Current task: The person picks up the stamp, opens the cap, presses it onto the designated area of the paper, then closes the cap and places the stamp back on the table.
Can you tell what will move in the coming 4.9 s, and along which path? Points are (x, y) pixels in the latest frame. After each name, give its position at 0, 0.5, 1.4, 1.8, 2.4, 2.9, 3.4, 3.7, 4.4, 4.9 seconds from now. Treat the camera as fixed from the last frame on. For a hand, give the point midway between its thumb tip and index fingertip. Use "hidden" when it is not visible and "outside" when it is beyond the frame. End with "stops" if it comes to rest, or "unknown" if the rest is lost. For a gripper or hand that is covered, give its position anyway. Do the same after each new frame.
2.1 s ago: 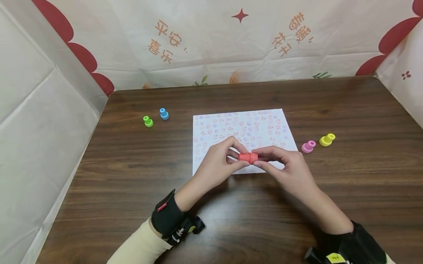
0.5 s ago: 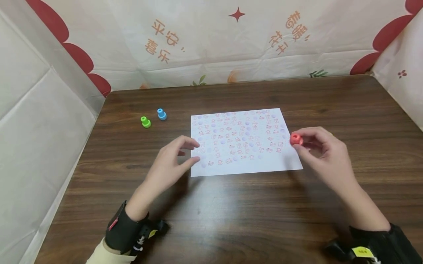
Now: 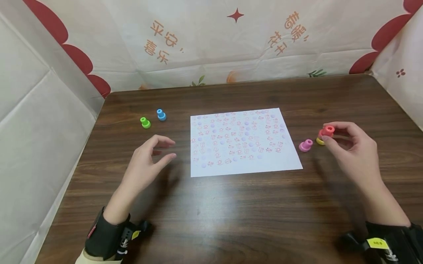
red stamp: (327, 132) (328, 139) (322, 147) stops
green stamp: (145, 122) (145, 122) (145, 122) (145, 122) (144, 128) (144, 134) (149, 129) (156, 128) (179, 129) (189, 131)
green stamp cap: (146, 125) (146, 125) (146, 125) (146, 125) (147, 131) (147, 137) (153, 130) (161, 130) (184, 129) (194, 131)
left hand: (180, 149) (167, 148) (153, 131) (155, 122) (152, 128) (150, 130) (154, 127) (161, 127) (183, 129) (192, 132)
right hand: (333, 132) (335, 140) (332, 146) (332, 147) (332, 146) (338, 143) (335, 136) (327, 132) (302, 130) (287, 135)

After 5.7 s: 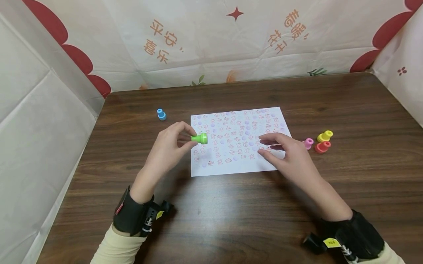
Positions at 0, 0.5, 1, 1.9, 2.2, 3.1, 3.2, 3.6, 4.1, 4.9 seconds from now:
green stamp: (200, 139) (208, 147) (214, 152) (226, 157) (227, 158) (230, 161) (230, 162) (231, 161) (210, 153) (219, 151)
green stamp cap: (205, 139) (214, 147) (219, 152) (230, 157) (233, 158) (236, 161) (236, 161) (237, 161) (262, 151) (266, 152)
left hand: (202, 140) (211, 148) (218, 154) (228, 159) (231, 160) (235, 162) (236, 162) (235, 163) (214, 155) (224, 152)
right hand: (267, 147) (264, 149) (261, 150) (251, 154) (247, 157) (242, 163) (242, 163) (244, 162) (269, 153) (273, 154)

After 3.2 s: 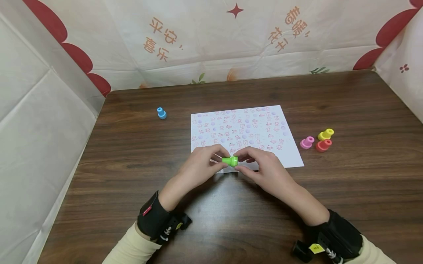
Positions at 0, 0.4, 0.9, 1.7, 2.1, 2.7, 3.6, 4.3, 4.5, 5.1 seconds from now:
green stamp: (229, 161) (230, 161) (209, 153) (218, 151) (220, 150) (225, 145) (236, 136) (249, 138) (257, 138) (269, 143)
green stamp cap: (235, 161) (236, 161) (262, 151) (266, 152) (269, 152) (273, 152) (278, 153) (282, 153) (284, 153) (289, 155)
left hand: (235, 162) (234, 162) (214, 155) (223, 152) (225, 151) (229, 146) (240, 135) (255, 133) (262, 135) (276, 141)
right hand: (242, 163) (243, 162) (268, 153) (272, 154) (274, 155) (279, 155) (284, 157) (288, 157) (289, 157) (296, 158)

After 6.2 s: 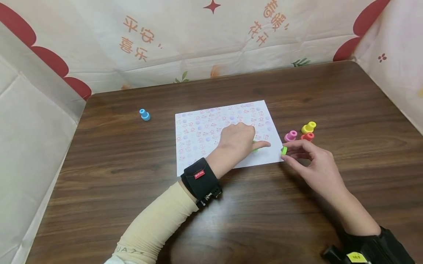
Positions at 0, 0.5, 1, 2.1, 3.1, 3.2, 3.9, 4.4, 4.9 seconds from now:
green stamp: (254, 148) (254, 149) (253, 149) hidden (231, 148) (231, 150) (236, 157) stops
green stamp cap: (284, 150) (284, 151) (283, 151) (287, 154) (254, 152) (251, 153) (243, 156) stops
right hand: (290, 154) (291, 154) (289, 154) (293, 157) (261, 154) (257, 155) (250, 159) stops

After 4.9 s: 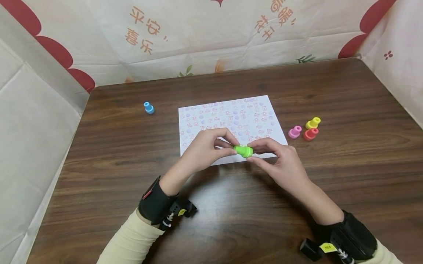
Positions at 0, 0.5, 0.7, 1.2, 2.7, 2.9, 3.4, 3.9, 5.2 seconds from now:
green stamp: (243, 151) (243, 153) (245, 155) (256, 148) (331, 120) (329, 124) (326, 128) stops
green stamp cap: (251, 151) (250, 153) (251, 156) (262, 150) (326, 125) (324, 129) (322, 132) stops
left hand: (244, 150) (245, 152) (247, 153) (224, 139) (155, 135) (152, 135) (150, 137) (149, 136) (155, 105)
right hand: (256, 154) (250, 155) (249, 155) (261, 150) (340, 123) (340, 124) (337, 128) (342, 123) (319, 114)

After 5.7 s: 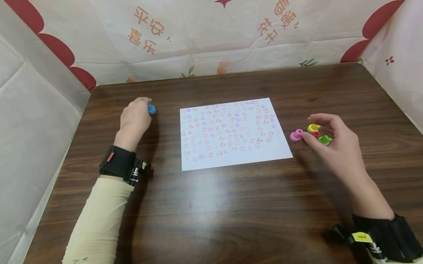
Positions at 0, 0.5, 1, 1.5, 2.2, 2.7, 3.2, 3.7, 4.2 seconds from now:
blue stamp: (151, 109) (151, 117) (158, 114) (196, 113) (225, 134) (232, 145) (234, 149) stops
left hand: (153, 106) (155, 112) (163, 110) (197, 112) (226, 134) (234, 144) (236, 149) (235, 151) (237, 153)
right hand: (313, 125) (307, 129) (299, 128) (282, 131) (259, 138) (245, 144) (243, 149) (245, 152) (244, 152)

